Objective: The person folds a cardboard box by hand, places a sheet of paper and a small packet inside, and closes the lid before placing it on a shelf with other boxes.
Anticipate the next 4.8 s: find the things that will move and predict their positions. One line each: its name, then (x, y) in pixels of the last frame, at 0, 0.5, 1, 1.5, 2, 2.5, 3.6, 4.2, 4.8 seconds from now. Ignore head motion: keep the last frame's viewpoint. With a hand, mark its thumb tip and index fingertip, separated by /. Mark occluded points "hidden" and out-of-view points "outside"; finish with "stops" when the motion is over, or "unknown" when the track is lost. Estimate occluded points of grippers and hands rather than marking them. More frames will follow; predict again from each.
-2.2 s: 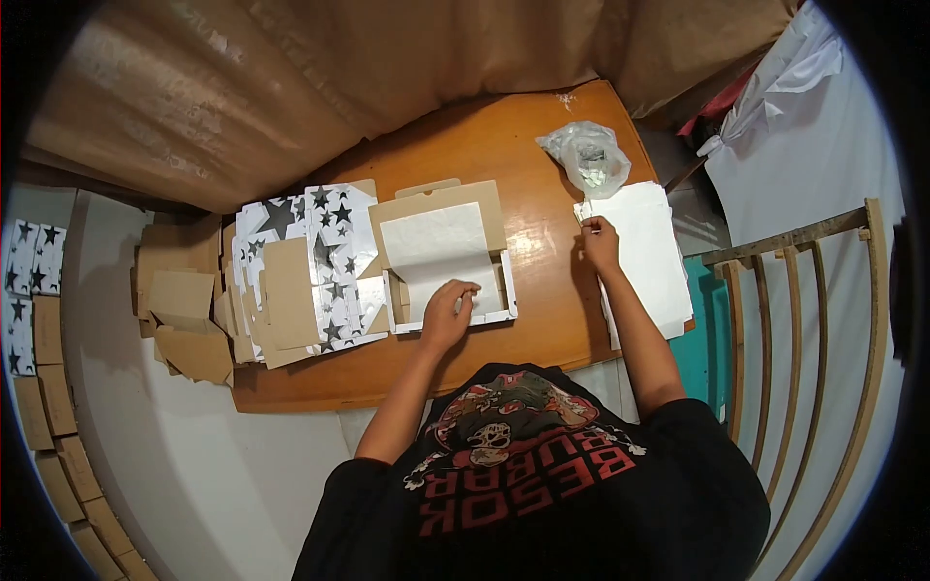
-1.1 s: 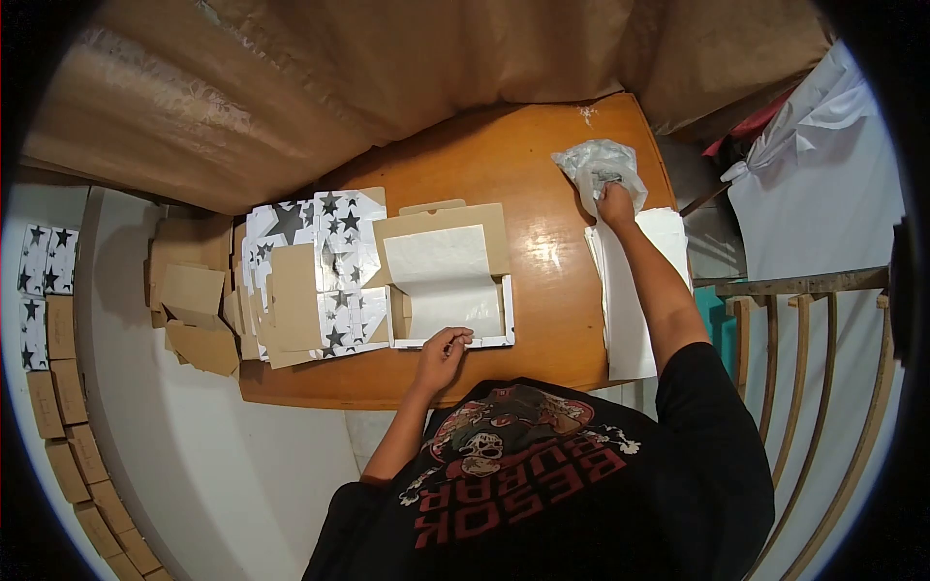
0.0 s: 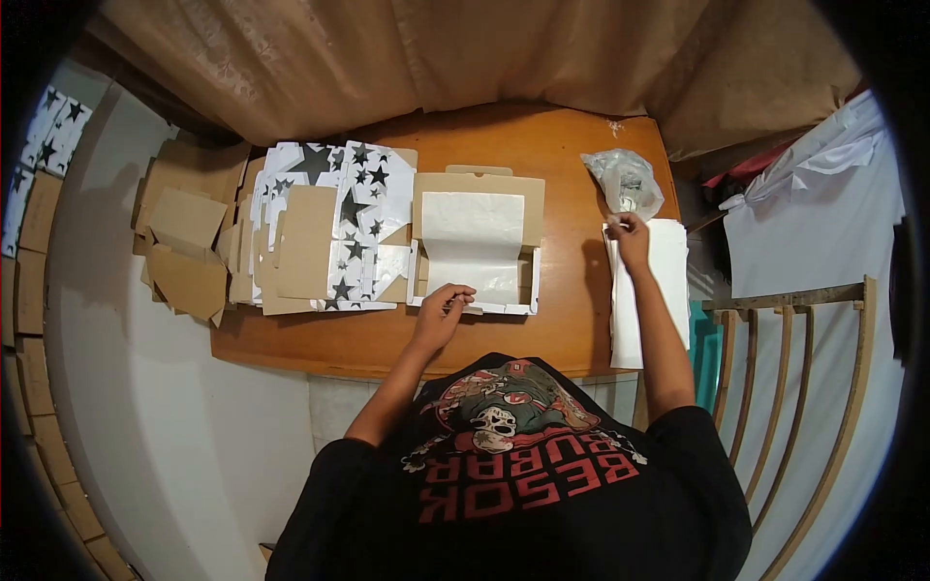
white cardboard box with black stars: (475, 259) (475, 259) (475, 259) (475, 259) (475, 265) (472, 277) (473, 272) stops
small white packet: (616, 221) (481, 274) (463, 285) (463, 285) (463, 285) hidden hidden hidden hidden
left hand: (462, 296)/(471, 292) (420, 292)/(429, 289) (400, 295)/(408, 290) (405, 234)/(393, 208) (402, 222)/(401, 207) (411, 261)/(415, 244) (443, 307)/(420, 261) stops
right hand: (609, 219)/(610, 218) (488, 275)/(487, 267) (493, 272)/(488, 258) (545, 238)/(560, 213) (541, 218)/(541, 215) (529, 258)/(532, 253) (500, 313)/(514, 272) stops

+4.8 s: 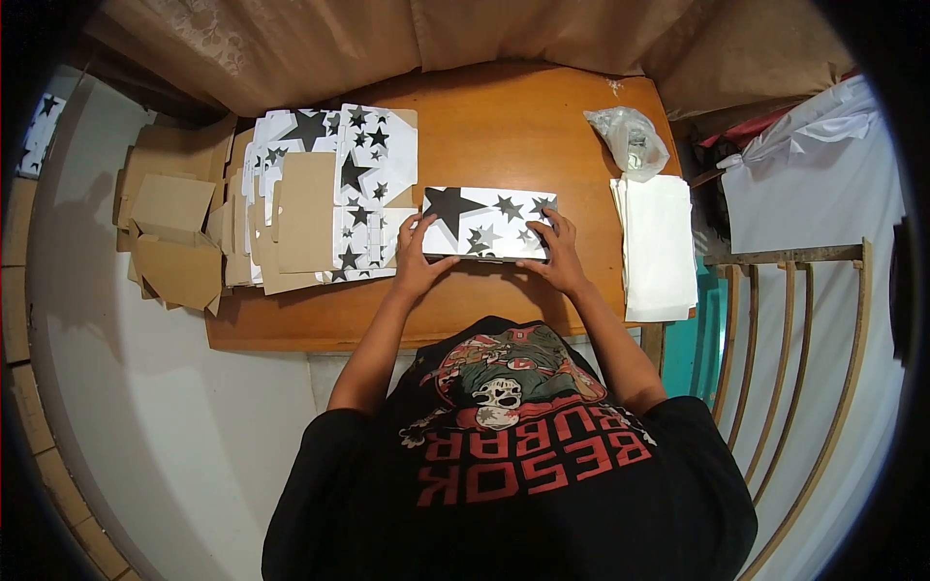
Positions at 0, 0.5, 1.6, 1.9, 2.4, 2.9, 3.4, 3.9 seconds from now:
white cardboard box with black stars: (488, 225) (489, 224) (488, 224) (489, 224) (489, 224) (495, 232) (505, 226) (495, 201)
left hand: (456, 262)/(434, 216) (453, 261)/(433, 215) (454, 257)/(432, 220) (451, 254)/(431, 220) (439, 250)/(419, 227) (442, 244)/(422, 231) (480, 247)/(464, 225) (466, 238)/(452, 211)
right hand: (519, 266)/(531, 226) (520, 266)/(530, 225) (521, 258)/(536, 219) (526, 251)/(545, 212) (539, 214)/(562, 184) (545, 233)/(562, 214) (524, 279)/(531, 261) (534, 241)/(529, 223)

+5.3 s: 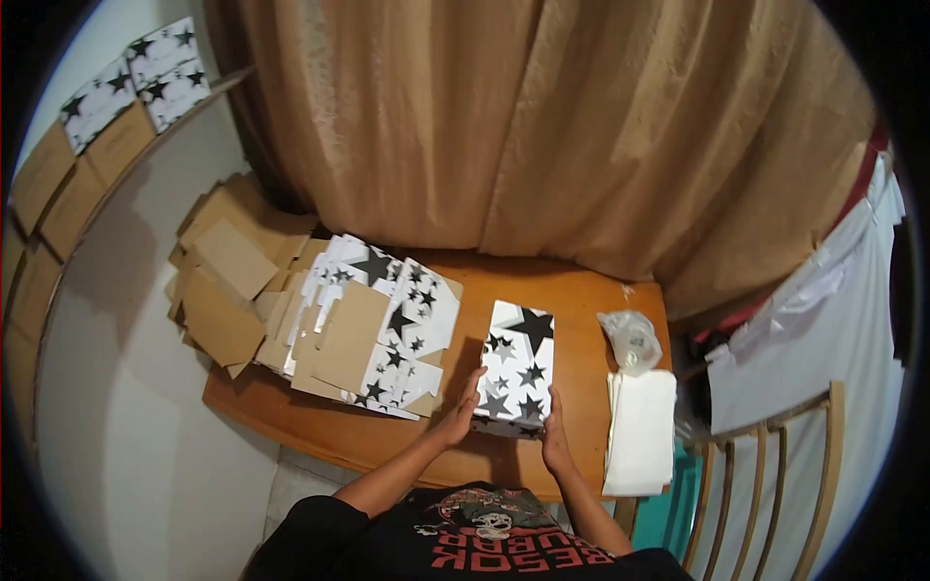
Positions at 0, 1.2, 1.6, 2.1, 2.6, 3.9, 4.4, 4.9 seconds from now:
white cardboard box with black stars: (516, 367) (268, 557) outside outside outside hidden hidden hidden
left hand: (476, 393)/(483, 369) outside/(271, 576) outside outside outside unknown
right hand: (554, 416)/(554, 391) (320, 576)/(296, 538) outside outside outside unknown

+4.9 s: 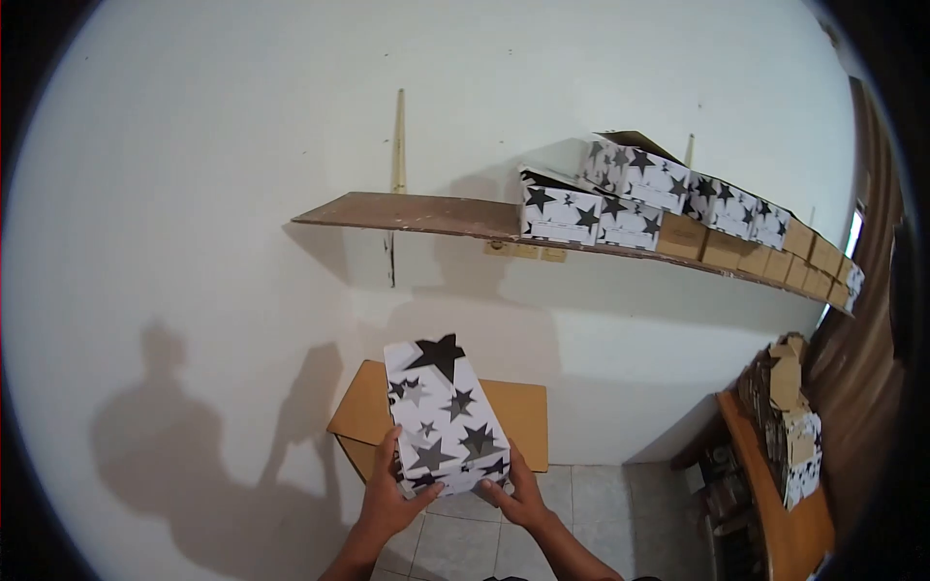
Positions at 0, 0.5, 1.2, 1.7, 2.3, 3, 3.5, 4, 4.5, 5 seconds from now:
white cardboard box with black stars: (446, 415) (467, 322) (474, 295) (476, 305) (485, 350) (480, 351) (480, 350) (470, 346) stops
left hand: (442, 487)/(400, 431) (445, 420)/(395, 321) (451, 393)/(395, 294) (458, 411)/(384, 321) (449, 463)/(392, 387) (437, 464)/(390, 416) (459, 424)/(382, 331) (439, 418)/(393, 357) (421, 442)/(354, 405) (599, 570)/(606, 571)
right hand: (481, 484)/(502, 435) (501, 424)/(536, 362) (511, 392)/(546, 336) (522, 409)/(560, 348) (542, 450)/(580, 398) (532, 472)/(559, 428) (524, 470)/(547, 423) (508, 478)/(541, 420) (558, 541)/(576, 499) outside/(637, 580)

